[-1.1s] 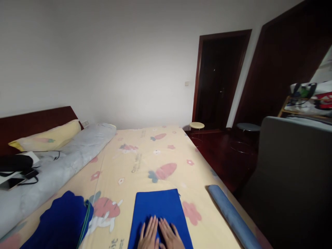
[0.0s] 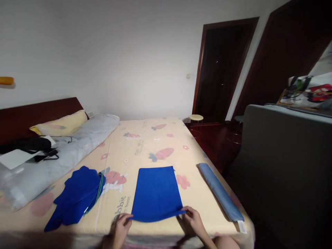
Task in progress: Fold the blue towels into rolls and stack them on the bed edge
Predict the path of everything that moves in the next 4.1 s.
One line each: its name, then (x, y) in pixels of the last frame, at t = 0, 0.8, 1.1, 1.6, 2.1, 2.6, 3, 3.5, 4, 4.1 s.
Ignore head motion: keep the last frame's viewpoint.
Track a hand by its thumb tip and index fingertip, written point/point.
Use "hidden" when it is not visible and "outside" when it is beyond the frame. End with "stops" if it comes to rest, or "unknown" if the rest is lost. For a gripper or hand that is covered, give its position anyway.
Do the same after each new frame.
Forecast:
left hand: (132, 218)/(132, 216) (131, 210)/(133, 201) (137, 215)/(141, 205) (141, 221)/(142, 207) (155, 225)/(158, 210) (134, 220)/(143, 207) (132, 224)/(141, 216) (134, 211)/(134, 207) (148, 214)/(151, 207) (156, 220)/(159, 210)
right hand: (183, 211)/(181, 212) (185, 210)/(180, 203) (180, 214)/(173, 205) (175, 222)/(174, 207) (162, 224)/(160, 209) (184, 216)/(174, 205) (185, 221)/(177, 213) (183, 210)/(181, 206) (172, 212)/(167, 204) (165, 219)/(159, 208)

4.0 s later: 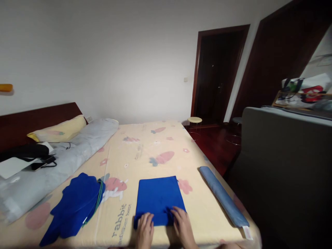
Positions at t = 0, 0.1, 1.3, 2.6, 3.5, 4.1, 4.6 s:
blue towel: (160, 201) (160, 201) (160, 202) (160, 205) (160, 204) (159, 204) (159, 210)
left hand: (150, 223)/(153, 215) (158, 229)/(161, 218) (139, 231)/(145, 215) (157, 232)/(163, 218) (154, 230)/(159, 215) (134, 227)/(142, 214) (134, 220)/(135, 212)
right hand: (175, 220)/(170, 211) (168, 228)/(161, 216) (185, 227)/(178, 214) (168, 232)/(161, 220) (169, 229)/(162, 216) (186, 219)/(179, 210) (185, 213)/(183, 205)

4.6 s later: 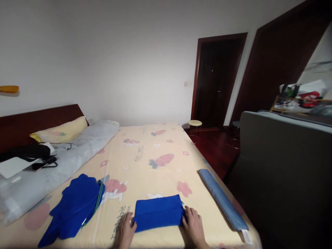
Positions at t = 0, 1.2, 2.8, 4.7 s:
blue towel: (158, 212) (159, 210) (157, 200) (174, 201)
left hand: (133, 222)/(134, 214) (151, 233)/(156, 217) (145, 211)/(149, 197) (167, 244)/(163, 218)
right hand: (184, 215)/(183, 207) (168, 231)/(161, 216) (169, 207)/(166, 196) (184, 186)/(176, 178)

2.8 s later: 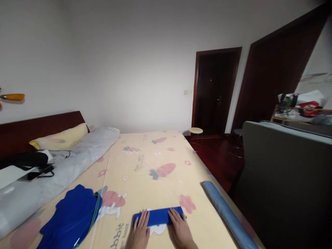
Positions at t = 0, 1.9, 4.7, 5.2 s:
blue towel: (158, 216) (178, 221) (226, 213) (226, 213)
blue towel: (70, 216) (70, 216) (74, 214) (124, 237)
left hand: (145, 230)/(149, 213) outside/(165, 239) (76, 188)/(71, 185) (166, 216)/(166, 208)
right hand: (171, 226)/(167, 212) (188, 202)/(179, 193) unknown

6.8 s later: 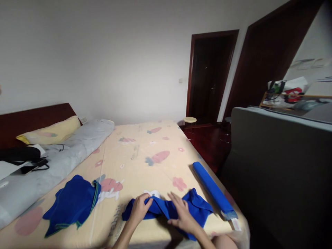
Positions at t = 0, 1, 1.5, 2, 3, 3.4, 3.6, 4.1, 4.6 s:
blue towel: (166, 209) (159, 194) (154, 181) (155, 163) (157, 205) stops
right hand: (175, 219)/(170, 195) (209, 172)/(207, 171) (198, 155)/(199, 156) (202, 157)/(201, 156) (221, 230)/(216, 221) (179, 214)/(173, 204) (158, 215)/(154, 203) (198, 217)/(199, 205) (170, 200)/(170, 191)

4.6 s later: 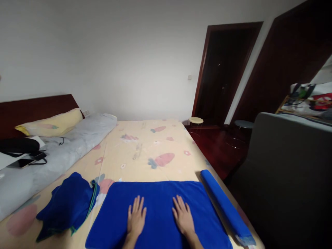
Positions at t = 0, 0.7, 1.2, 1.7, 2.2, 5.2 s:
left hand: (142, 210)/(142, 198) (152, 200)/(154, 189) (121, 190)/(116, 182) (142, 190)/(142, 181) (127, 188)/(120, 181) (159, 194)/(159, 185)
right hand: (174, 209)/(174, 198) (156, 202)/(154, 191) (191, 189)/(197, 182) (170, 190)/(171, 182) (188, 187)/(193, 180) unknown

